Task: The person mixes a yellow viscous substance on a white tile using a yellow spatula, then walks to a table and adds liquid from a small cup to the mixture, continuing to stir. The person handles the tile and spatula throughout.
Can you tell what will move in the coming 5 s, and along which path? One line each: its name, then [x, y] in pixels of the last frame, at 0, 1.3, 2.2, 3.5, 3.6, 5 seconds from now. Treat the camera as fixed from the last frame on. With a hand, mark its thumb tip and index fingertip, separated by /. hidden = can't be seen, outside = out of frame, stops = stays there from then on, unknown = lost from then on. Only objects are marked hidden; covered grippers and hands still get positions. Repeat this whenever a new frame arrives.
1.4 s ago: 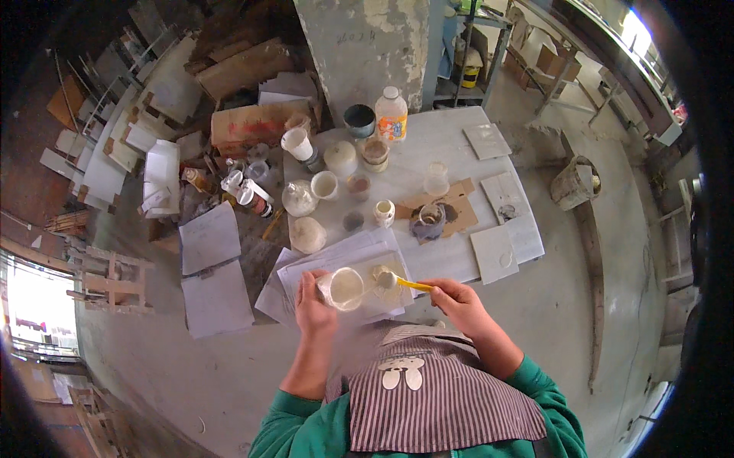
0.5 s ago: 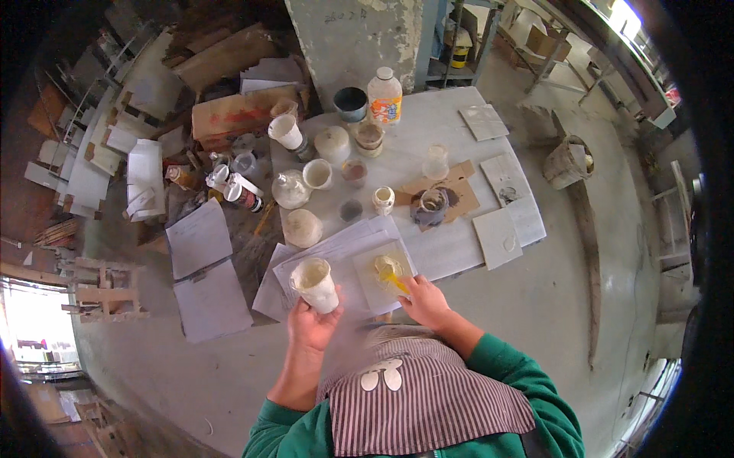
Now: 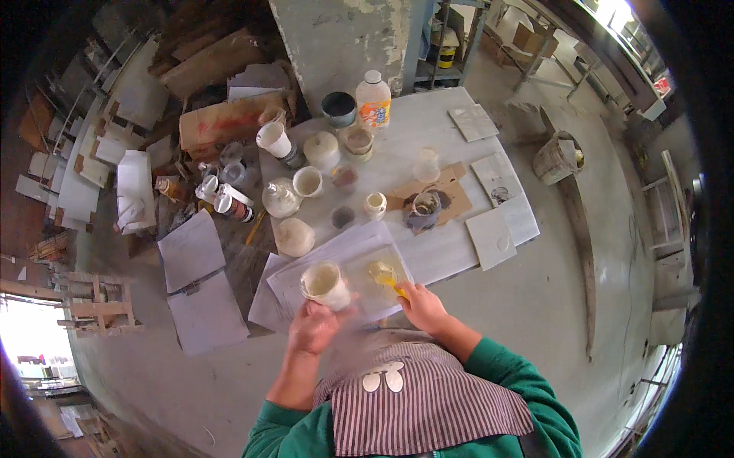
plastic cup of cream-colored paste: [326, 286] [392, 159] [318, 294] stops
left hand: [324, 301]/[334, 275] [393, 179]/[379, 163] [381, 328]/[377, 321] [383, 309]/[387, 305] [384, 309]/[388, 305] [377, 309]/[396, 307]
right hand: [401, 299]/[401, 287] [396, 304]/[397, 292] [402, 281]/[402, 271] [404, 290]/[402, 285] [410, 282]/[405, 276] [395, 292]/[398, 289]

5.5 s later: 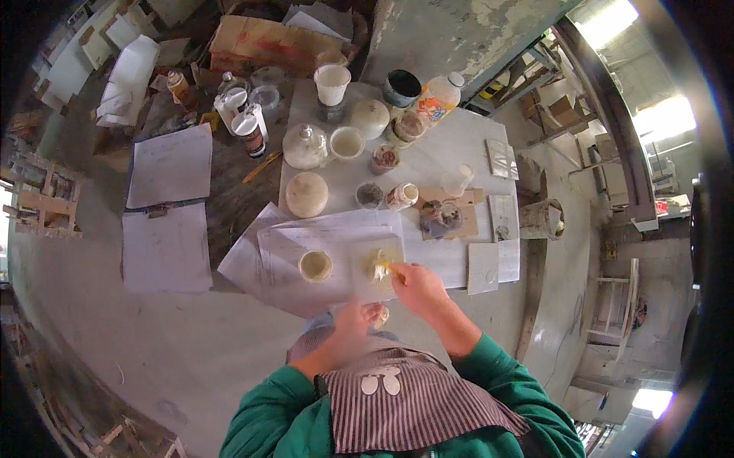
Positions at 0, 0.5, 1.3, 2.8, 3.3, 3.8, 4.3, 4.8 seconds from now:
yellow spatula: [388, 267] [406, 283] [368, 271] [390, 269] [381, 277] [397, 286] [392, 253] [384, 268]
right hand: [395, 277]/[396, 276] [417, 283]/[410, 291] [365, 279]/[362, 284] [395, 277]/[396, 280] [385, 292]/[388, 294] [405, 293]/[399, 289] [397, 253]/[395, 255] [392, 283]/[390, 281]

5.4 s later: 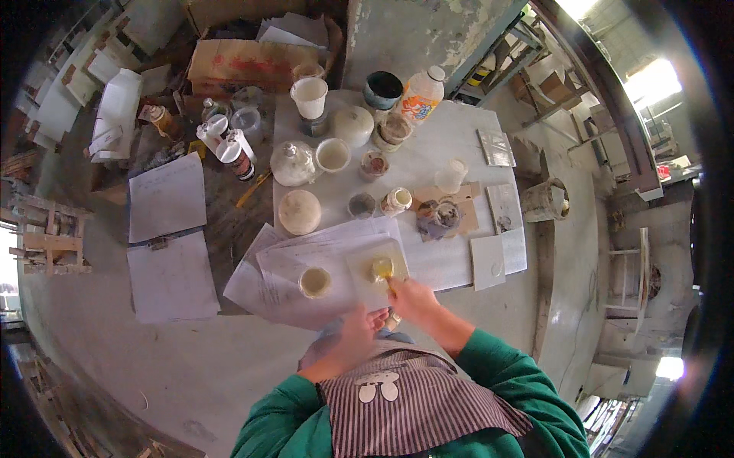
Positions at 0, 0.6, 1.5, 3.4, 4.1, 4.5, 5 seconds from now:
yellow spatula: [385, 275] [403, 286] hidden [398, 292] [409, 297] [423, 294] [428, 291]
plastic cup of cream-colored paste: [314, 283] [314, 283] [314, 283] [314, 283] [314, 283] [319, 270] [329, 275]
left hand: [361, 303]/[377, 305] [364, 305]/[378, 305] [363, 304]/[376, 306] [357, 306]/[370, 305] [308, 306]/[287, 285] [324, 277]/[311, 256] [296, 263]/[319, 259]
right hand: [395, 288]/[395, 288] [413, 293]/[407, 289] [363, 268]/[362, 264] [410, 317]/[404, 298] [424, 301]/[418, 302] [438, 304]/[431, 299] [448, 311]/[441, 297]

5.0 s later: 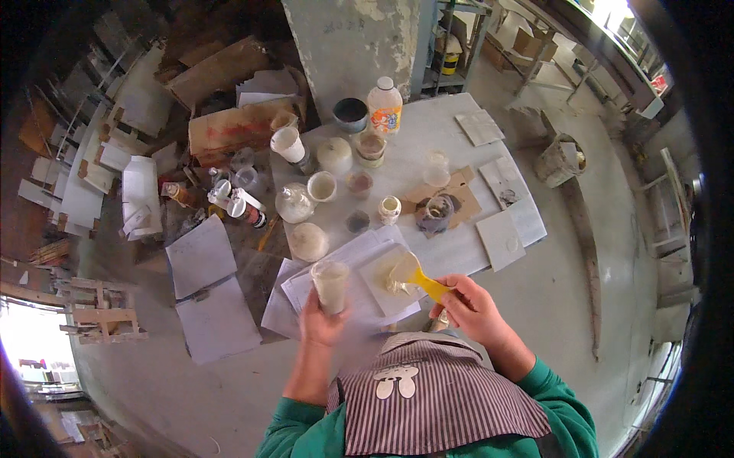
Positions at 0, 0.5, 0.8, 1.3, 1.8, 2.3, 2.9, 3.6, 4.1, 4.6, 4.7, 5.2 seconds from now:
yellow spatula: [421, 281] [375, 304] [363, 302] [364, 301] [362, 310] [368, 307] [386, 302] [397, 318] [399, 306] [417, 293] [420, 290] [412, 283]
plastic cup of cream-colored paste: [330, 286] [344, 297] [346, 301] [347, 299] [351, 309] [360, 305] [366, 303] [380, 308] [384, 298] [362, 288] [360, 284] [375, 279]
left hand: [310, 284]/[329, 277] [307, 282]/[334, 280] [311, 278]/[331, 282] [318, 277]/[340, 281] [333, 282]/[348, 290] [327, 278]/[351, 285] [326, 275]/[353, 282] [341, 280]/[370, 283] [338, 280]/[366, 274] [311, 270]/[343, 267] [311, 270]/[341, 267] [341, 265]/[355, 263]
right hand: [445, 295]/[436, 283] [405, 322]/[400, 307] [407, 314]/[392, 299] [394, 321]/[376, 304] [389, 325]/[369, 312] [395, 317]/[395, 307] [396, 303]/[403, 303] [397, 309]/[397, 325] [408, 301]/[407, 318] [436, 297]/[427, 312] [440, 295]/[431, 306] [428, 297]/[424, 292]

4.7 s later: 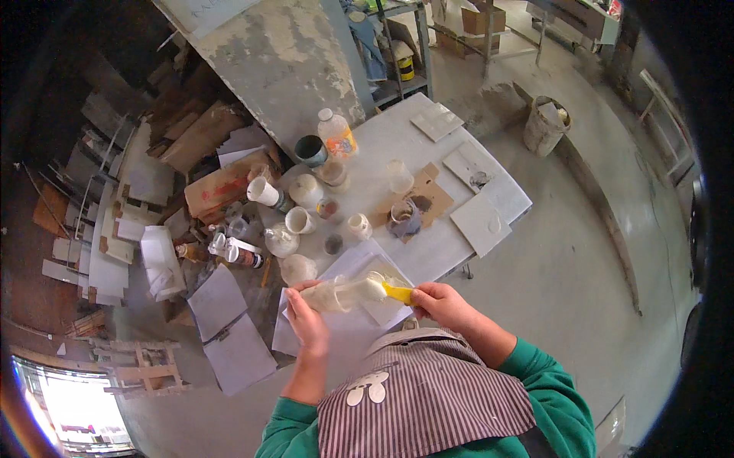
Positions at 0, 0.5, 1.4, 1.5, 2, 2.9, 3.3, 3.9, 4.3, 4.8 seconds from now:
yellow spatula: [392, 292] [389, 287] [387, 286] [390, 289] [389, 289] [391, 296] [391, 292] [393, 291] [391, 278] [428, 297]
plastic cup of cream-colored paste: [329, 297] [348, 289] [318, 303] [315, 311] [310, 317] [319, 314] stops
left hand: [286, 291]/[314, 285] [313, 283]/[331, 280] [301, 307]/[313, 300] [304, 318]/[315, 311] [328, 320]/[316, 314] [396, 316]/[405, 315] stops
right hand: [412, 293]/[409, 305] [407, 298]/[404, 293] [402, 297]/[402, 293] [403, 299]/[405, 296] [399, 300]/[403, 290] [399, 303]/[400, 297] [397, 299]/[401, 296] [396, 294]/[406, 296] [396, 285]/[402, 284] [437, 298]/[431, 295]

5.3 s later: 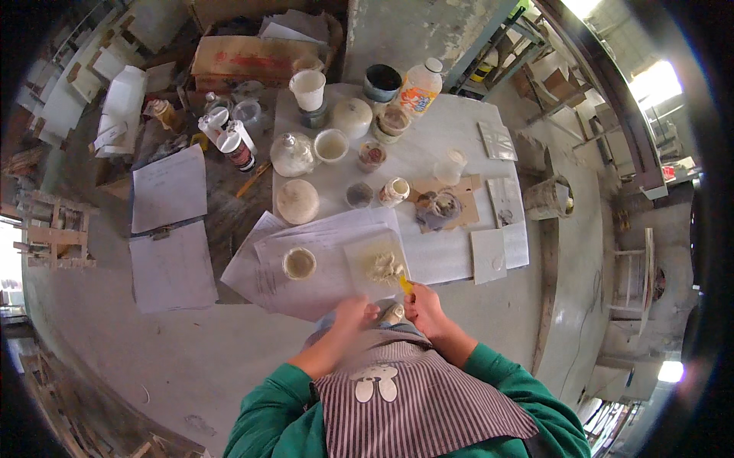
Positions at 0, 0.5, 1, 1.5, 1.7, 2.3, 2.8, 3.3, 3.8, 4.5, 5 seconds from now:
yellow spatula: [404, 282] [382, 259] [383, 280] [390, 261] [393, 270] [412, 282] [389, 291] [376, 259] [402, 267] [392, 268] [398, 257]
right hand: [412, 288]/[404, 280] [397, 271]/[394, 267] [393, 291]/[394, 289] [396, 279]/[397, 279] [396, 278]/[398, 277] [422, 282]/[419, 290] [390, 300]/[388, 312] [378, 265]/[375, 271] [406, 278]/[410, 271] [397, 277]/[400, 279] [398, 272]/[399, 274]

